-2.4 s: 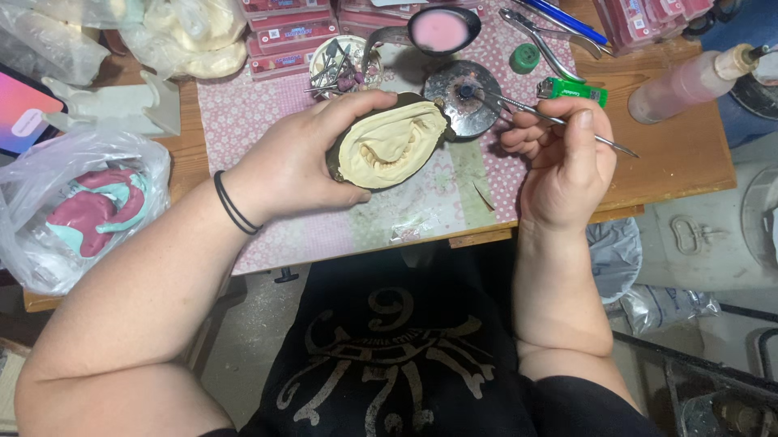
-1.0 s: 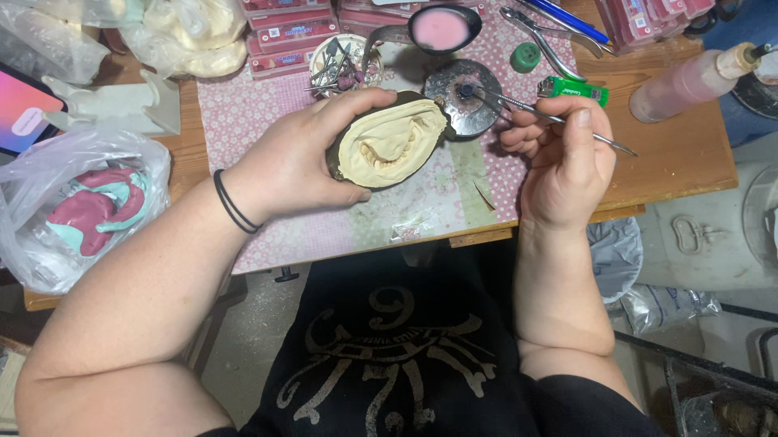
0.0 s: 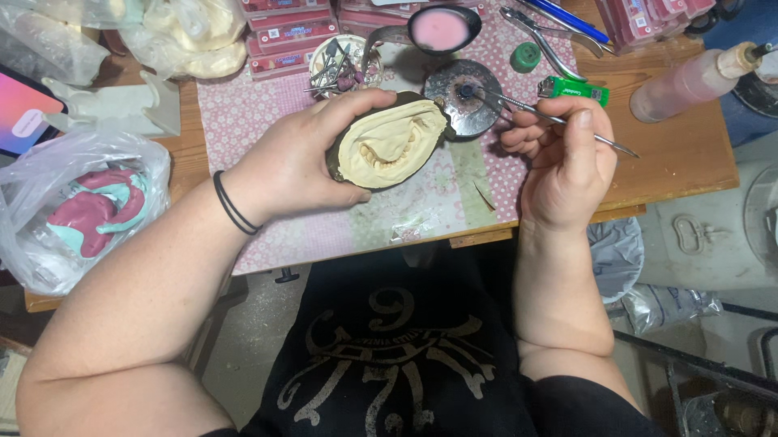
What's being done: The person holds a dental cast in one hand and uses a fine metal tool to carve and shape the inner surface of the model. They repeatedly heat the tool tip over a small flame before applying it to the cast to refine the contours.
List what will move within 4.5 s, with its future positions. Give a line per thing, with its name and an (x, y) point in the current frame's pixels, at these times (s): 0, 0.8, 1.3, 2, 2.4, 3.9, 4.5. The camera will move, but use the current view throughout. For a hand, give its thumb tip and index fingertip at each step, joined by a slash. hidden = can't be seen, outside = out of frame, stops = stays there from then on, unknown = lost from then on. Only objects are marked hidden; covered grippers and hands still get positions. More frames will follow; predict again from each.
thin metal carving tool: (554, 120) (555, 120) (553, 120) (472, 191) (469, 191) (432, 171) (434, 177)
right hand: (588, 113)/(549, 103) (589, 113)/(550, 106) (591, 113)/(550, 105) (488, 189)/(471, 187) (482, 189)/(467, 189) (413, 159)/(418, 172) (418, 174)/(408, 181)

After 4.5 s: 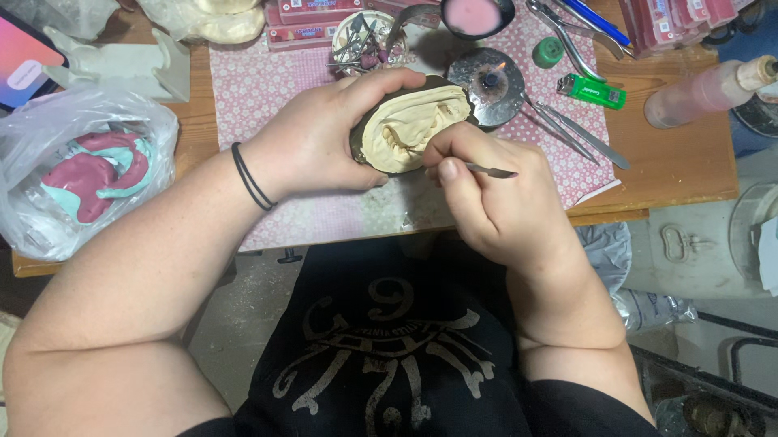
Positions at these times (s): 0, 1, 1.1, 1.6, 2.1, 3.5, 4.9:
thin metal carving tool: (462, 164) (484, 136) (485, 140) (490, 174) (503, 183) (574, 119) (572, 117)
left hand: (378, 176)/(420, 81) (375, 173)/(420, 84) (375, 175)/(419, 84) (375, 175)/(419, 84) (372, 176)/(418, 85) (360, 201)/(401, 96) (368, 188)/(421, 74)
right hand: (448, 159)/(434, 166) (459, 125)/(455, 163) (461, 128)/(457, 163) (481, 163)/(452, 161) (500, 178)/(468, 177) (605, 111)/(562, 101) (601, 108)/(566, 102)

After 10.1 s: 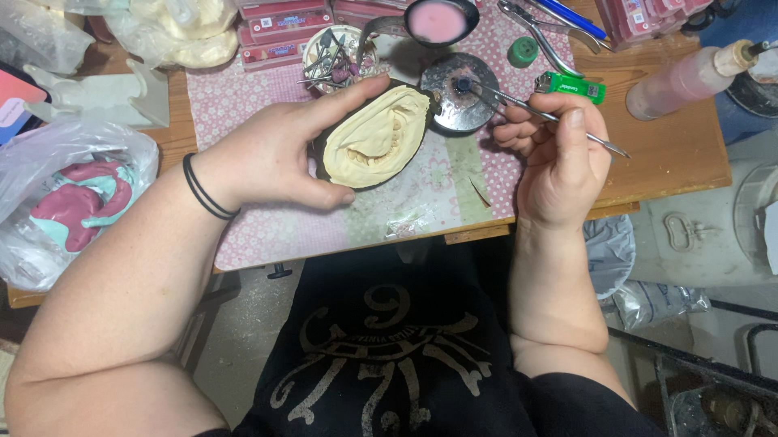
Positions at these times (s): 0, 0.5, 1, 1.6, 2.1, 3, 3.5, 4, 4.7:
thin metal carving tool: (548, 117) (548, 117) (549, 117) (548, 117) (548, 117) (477, 198) (462, 186) (461, 187) (431, 175)
right hand: (573, 109)/(538, 102) (573, 109)/(540, 102) (574, 109)/(540, 103) (573, 110)/(540, 102) (574, 109)/(540, 103) (506, 224)/(462, 198) (475, 191)/(455, 181) (473, 187)/(453, 184) (412, 166)/(418, 179)

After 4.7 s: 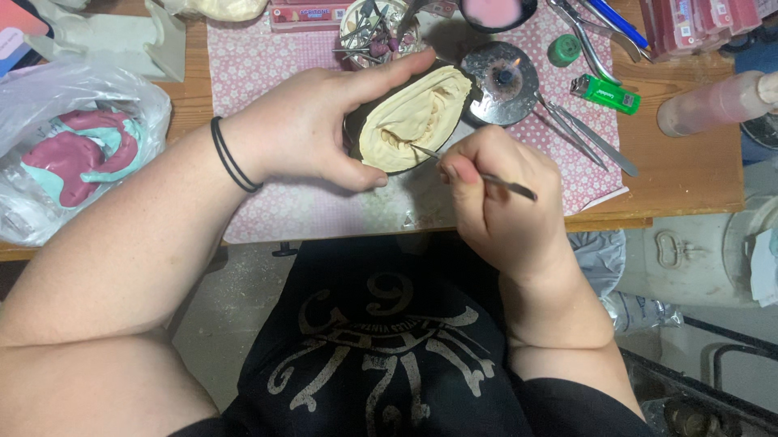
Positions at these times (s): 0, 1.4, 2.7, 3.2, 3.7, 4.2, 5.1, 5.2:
thin metal carving tool: (472, 171) (487, 152) (503, 170) (503, 170) (506, 154) (488, 195) (499, 183) (500, 183)
left hand: (373, 176)/(431, 57) (368, 179)/(431, 59) (367, 178)/(431, 61) (367, 180)/(430, 63) (367, 181)/(433, 66) (368, 180)/(435, 71) stops
right hand: (457, 160)/(453, 174) (471, 141)/(450, 144) (502, 159)/(483, 159) (500, 159)/(482, 159) (499, 138)/(483, 151) (488, 200)/(467, 184) (497, 182)/(477, 170) (496, 182)/(476, 172)

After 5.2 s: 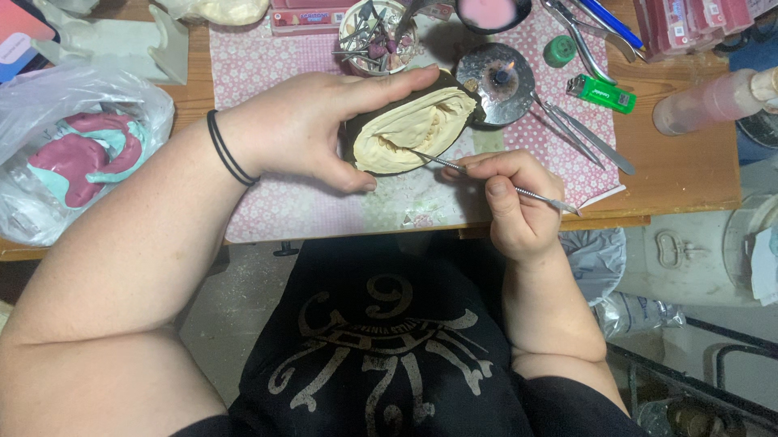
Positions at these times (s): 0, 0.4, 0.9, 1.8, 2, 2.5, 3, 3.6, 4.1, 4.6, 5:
thin metal carving tool: (496, 181) (491, 188) (493, 182) (484, 194) (481, 202) (496, 189) (505, 188) (499, 181) (499, 177) (524, 184) (607, 104)
left hand: (366, 181)/(433, 74) (364, 181)/(433, 76) (364, 180)/(433, 76) (364, 180)/(434, 75) (365, 180)/(434, 75) (363, 183)/(434, 77) (360, 179)/(434, 77) (360, 184)/(434, 84) (360, 189)/(435, 92) (359, 191)/(434, 91) (362, 196)/(427, 76)
right hand: (493, 180)/(473, 171) (490, 188)/(471, 184) (492, 180)/(473, 175) (482, 199)/(462, 182) (478, 209)/(457, 193) (497, 193)/(476, 178) (513, 187)/(486, 177) (501, 180)/(479, 170) (497, 176)/(479, 168) (533, 179)/(511, 178) (638, 92)/(595, 92)

